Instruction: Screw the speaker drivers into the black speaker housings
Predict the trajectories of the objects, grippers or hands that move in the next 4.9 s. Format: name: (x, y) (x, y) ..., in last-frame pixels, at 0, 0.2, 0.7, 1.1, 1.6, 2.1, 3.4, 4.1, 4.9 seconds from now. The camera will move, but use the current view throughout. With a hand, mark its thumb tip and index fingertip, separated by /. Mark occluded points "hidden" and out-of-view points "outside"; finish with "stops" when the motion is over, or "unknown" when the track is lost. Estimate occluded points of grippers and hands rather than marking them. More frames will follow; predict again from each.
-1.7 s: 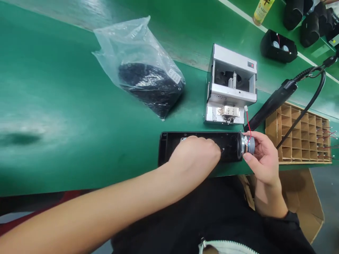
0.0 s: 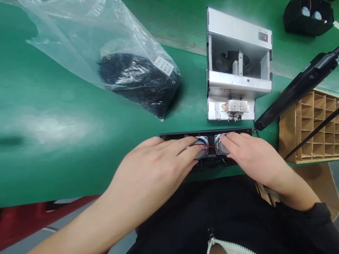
round speaker driver with red wire: (199, 147) (199, 147) (201, 148) (200, 147) (200, 147) (201, 148) (203, 152) (188, 148) (188, 148)
black electric screwdriver: (296, 90) (296, 90) (296, 90) (296, 90) (296, 90) (296, 90) (296, 90) (310, 90) outside
left hand: (192, 153)/(200, 152) (191, 154)/(199, 153) (192, 154)/(203, 149) (191, 153)/(203, 149) (191, 153)/(203, 149) (192, 152)/(202, 149) (189, 152)/(201, 149) (193, 161)/(203, 133) (209, 166)/(217, 152)

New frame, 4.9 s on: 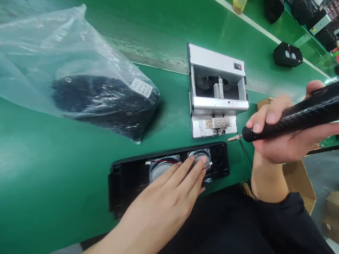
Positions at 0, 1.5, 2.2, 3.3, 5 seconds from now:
black electric screwdriver: (297, 115) (268, 158) (244, 153) (234, 151) hidden
left hand: (198, 185)/(204, 168) (198, 186)/(209, 172) (195, 189)/(207, 174) (199, 187)/(209, 172) (203, 178)/(209, 166)
right hand: (332, 144)/(308, 74) (223, 186)/(231, 124) (233, 175)/(229, 114) (276, 181)/(245, 119) unknown

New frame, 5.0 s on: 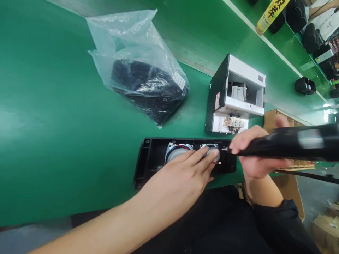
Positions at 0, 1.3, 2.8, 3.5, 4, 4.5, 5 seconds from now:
black electric screwdriver: hidden (284, 178) (300, 196) (299, 194) (281, 180) (275, 177) (279, 210)
left hand: (208, 172)/(214, 162) (206, 174)/(212, 164) (214, 174)/(222, 178) (217, 176)/(220, 181) (205, 159)/(211, 160) (207, 158)/(210, 163) (205, 159)/(207, 164)

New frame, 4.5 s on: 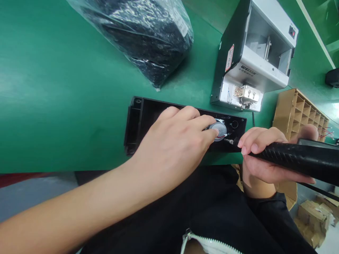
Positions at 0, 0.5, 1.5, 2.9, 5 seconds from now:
black electric screwdriver: (297, 159) (301, 196) outside hidden hidden
left hand: (210, 133)/(213, 139) (208, 134)/(210, 140) (184, 146)/(190, 154) (200, 136)/(200, 145) (187, 143)/(190, 131)
right hand: (303, 197)/(311, 132) (255, 177)/(282, 167) outside unknown

